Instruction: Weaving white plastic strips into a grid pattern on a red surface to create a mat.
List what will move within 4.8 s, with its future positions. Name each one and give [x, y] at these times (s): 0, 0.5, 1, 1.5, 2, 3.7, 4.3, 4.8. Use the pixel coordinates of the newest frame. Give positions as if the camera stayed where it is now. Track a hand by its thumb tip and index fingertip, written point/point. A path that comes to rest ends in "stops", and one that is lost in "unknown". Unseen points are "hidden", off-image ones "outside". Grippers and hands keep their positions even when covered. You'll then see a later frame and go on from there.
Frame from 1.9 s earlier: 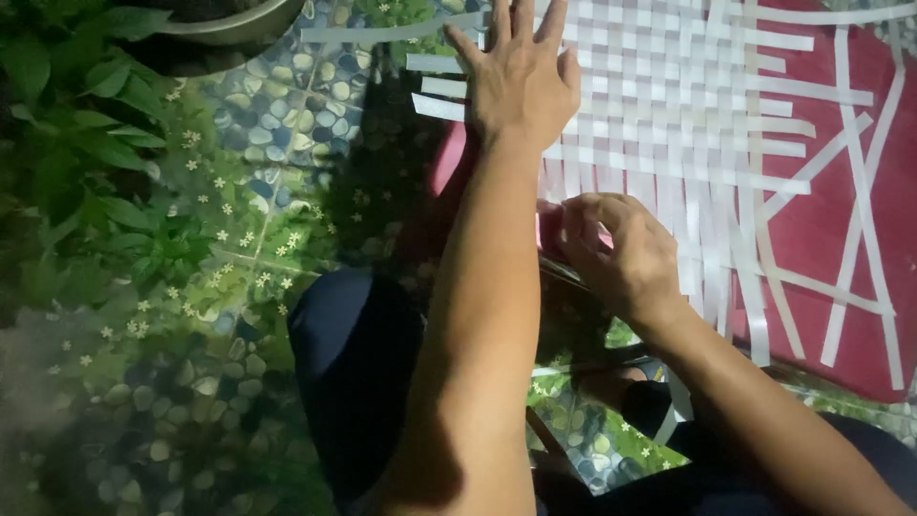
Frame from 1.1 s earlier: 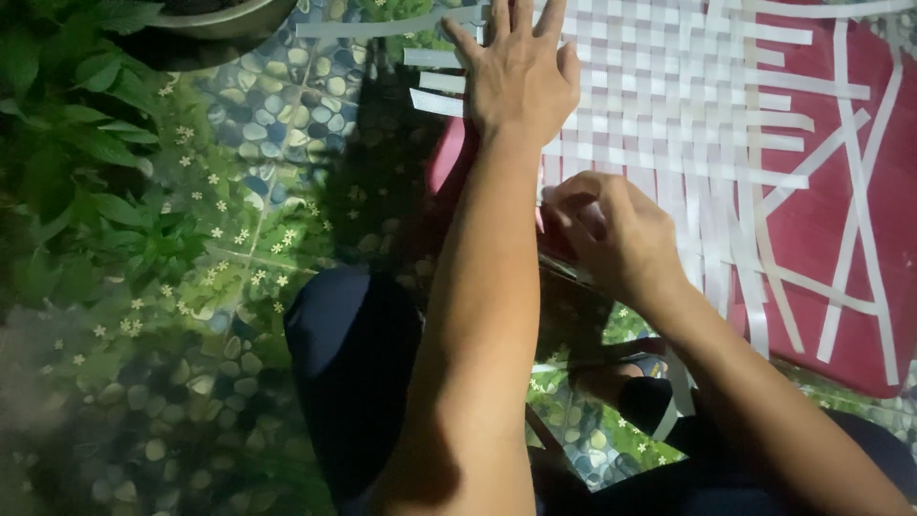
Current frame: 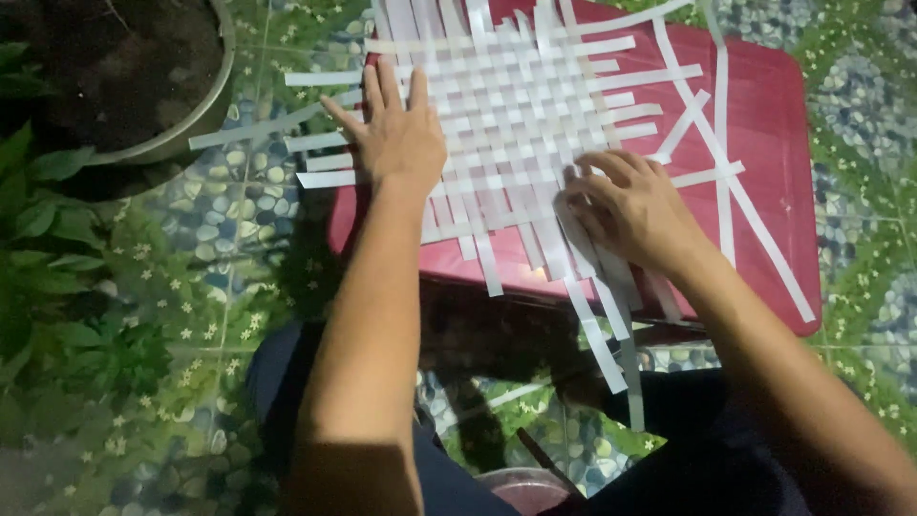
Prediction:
woven mat of white plastic strips: [502, 126] [494, 114] [491, 111] [487, 109] [492, 109] hidden hidden [507, 142]
long white plastic strip: [573, 205] [573, 180] [573, 177] [572, 175] [573, 175] hidden hidden hidden
left hand: [432, 110]/[417, 66] [428, 108]/[420, 66] [427, 115]/[428, 70] [594, 224]/[583, 143] [580, 245]/[570, 213] unknown
right hand: [575, 207]/[567, 192] [559, 183]/[549, 167] [574, 187]/[545, 149] [578, 183]/[560, 155] [569, 194]/[559, 173] unknown

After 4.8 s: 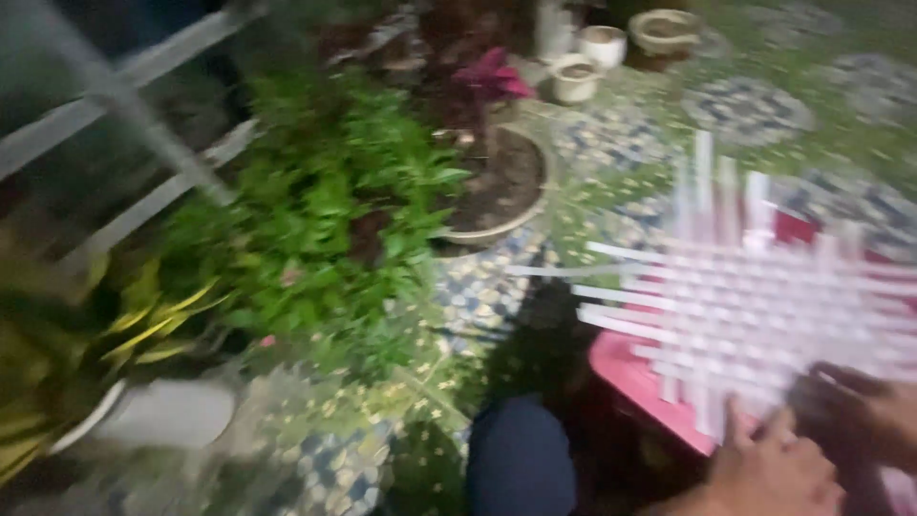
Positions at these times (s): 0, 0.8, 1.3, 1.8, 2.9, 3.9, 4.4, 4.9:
woven mat of white plastic strips: [759, 315] [737, 298] [739, 303] [754, 318] [728, 305] [730, 300] [743, 303] [734, 299]
long white plastic strip: hidden [805, 380] [814, 385] [817, 398] [797, 386] [792, 385] [790, 378] [784, 374]
left hand: [829, 497]/[811, 494] [809, 449]/[819, 410] [837, 466]/[844, 434] [903, 515]/[901, 464] [806, 511]/[779, 512] [799, 509]/outside [797, 437]/[795, 386] [784, 492]/[761, 435]
right hand: [785, 404]/[777, 413] [834, 374]/[827, 363] [881, 400]/[870, 364] [869, 417]/[862, 388] [783, 406]/[771, 373] [760, 388]/[751, 368] [752, 378]/[745, 367] [743, 380]/[741, 372]

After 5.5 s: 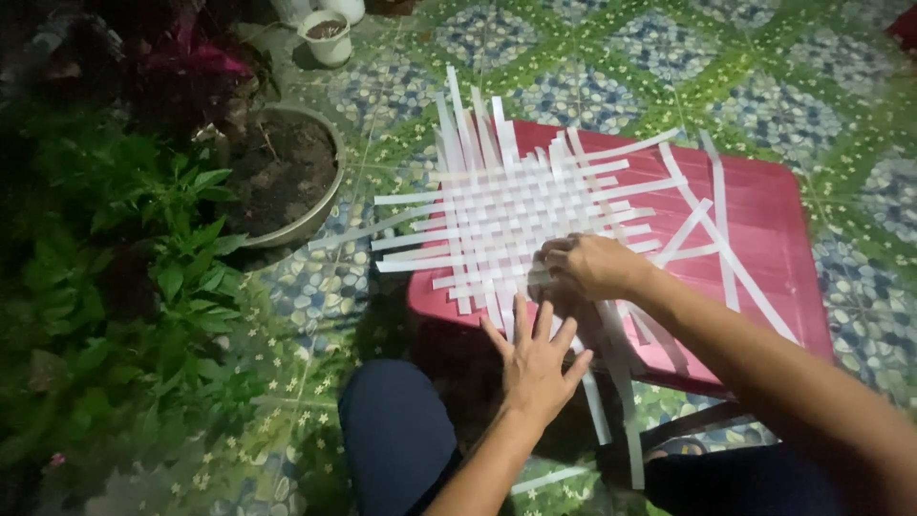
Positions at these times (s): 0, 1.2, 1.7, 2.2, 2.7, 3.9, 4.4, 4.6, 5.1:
left hand: [588, 354]/[572, 325] [626, 341]/[605, 320] [624, 342]/[609, 327] [607, 357]/[588, 360] [594, 360]/[584, 363] [587, 367]/[577, 366] [590, 362]/[582, 362] [595, 363]/[585, 362] [621, 344]/[615, 320]
right hand: [549, 279]/[551, 273] [598, 276]/[585, 272] [590, 267]/[588, 265] [573, 271]/[566, 270] [564, 264]/[556, 258] [551, 289]/[549, 277] [563, 284]/[550, 263] [571, 282]/[554, 254] [598, 276]/[582, 255]

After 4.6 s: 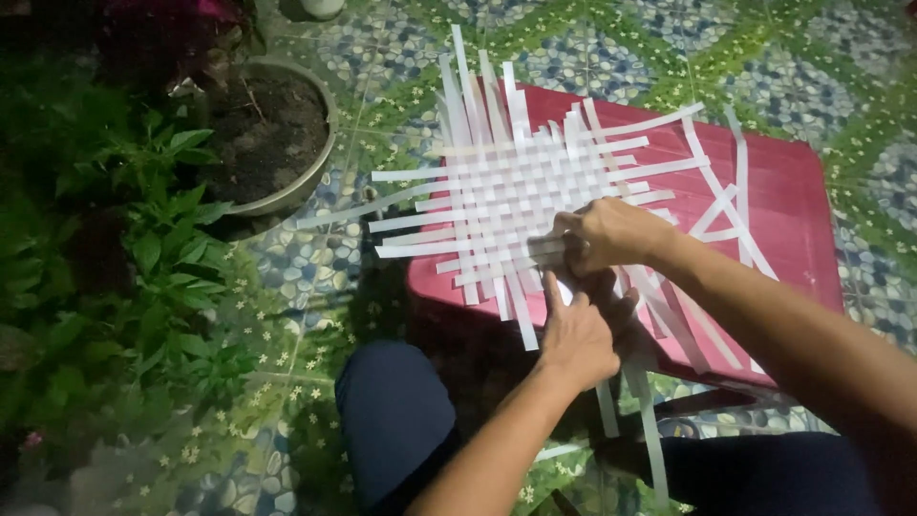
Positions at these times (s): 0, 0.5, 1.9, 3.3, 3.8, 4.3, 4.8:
left hand: [604, 352]/[592, 350] [634, 334]/[627, 308] [670, 340]/[649, 290] [620, 274]/[619, 239] [625, 290]/[638, 269] [617, 302]/[623, 303] [619, 304]/[624, 306]
right hand: [580, 264]/[563, 234] [611, 260]/[594, 237] [643, 253]/[634, 234] [637, 254]/[620, 230] [635, 257]/[620, 248] [620, 256]/[623, 245] [621, 255]/[622, 249]

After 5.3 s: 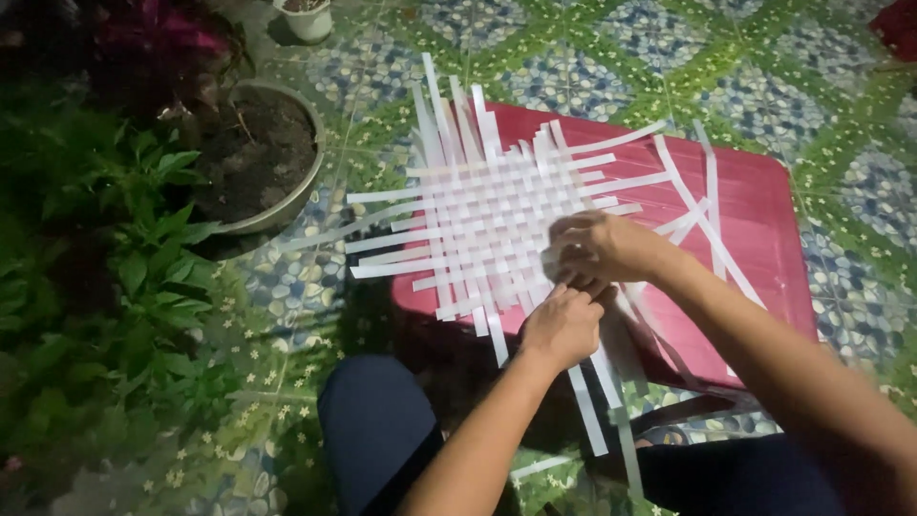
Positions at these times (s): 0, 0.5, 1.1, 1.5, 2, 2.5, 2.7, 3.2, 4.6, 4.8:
long white plastic strip: [552, 248] [552, 247] [556, 250] [557, 252] [560, 255] [560, 260] [560, 261] [560, 270] [567, 271] [567, 270]
left hand: [591, 319]/[589, 328] [582, 326]/[575, 344] [585, 322]/[580, 341] [584, 326]/[575, 336] [592, 321]/[583, 333] [590, 323]/[595, 307] [522, 311]/[530, 287] [461, 280]/[418, 247] [432, 264]/[415, 230] [432, 264]/[414, 230]
right hand: [566, 271]/[552, 252] [540, 291]/[515, 269] [546, 281]/[522, 254] [529, 285]/[514, 261] [517, 288]/[502, 264] [504, 288]/[494, 263] [505, 279]/[496, 260] [454, 270]/[424, 252] [460, 267]/[444, 253] [464, 283]/[445, 246]

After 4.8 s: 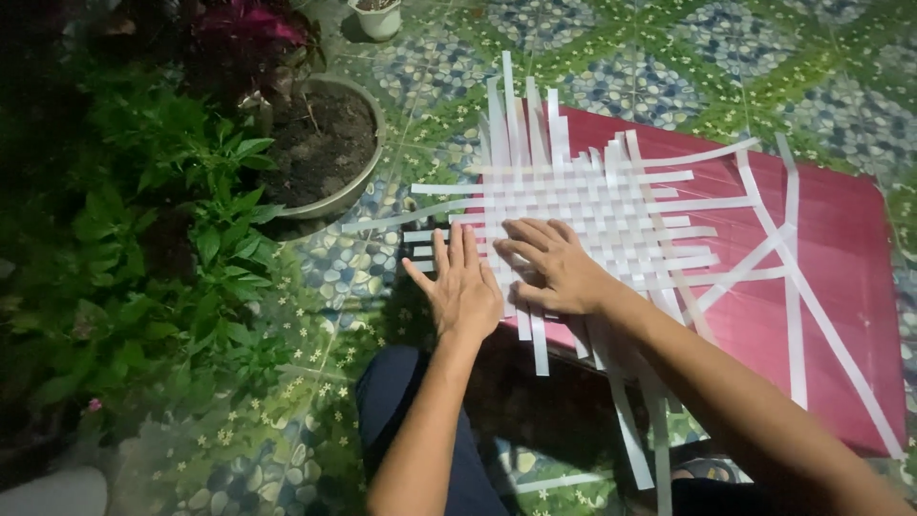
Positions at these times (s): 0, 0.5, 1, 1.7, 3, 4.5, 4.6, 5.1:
left hand: [484, 265]/[468, 229] [484, 266]/[469, 230] [484, 266]/[468, 230] [583, 311]/[577, 265] [594, 353]/[575, 307] [596, 352]/[598, 324] stops
right hand: [514, 287]/[498, 247] [543, 287]/[529, 266] [557, 279]/[541, 261] [573, 305]/[557, 277] [580, 295]/[562, 260] [608, 295]/[563, 261] [607, 294]/[563, 260] [594, 262]/[570, 250]

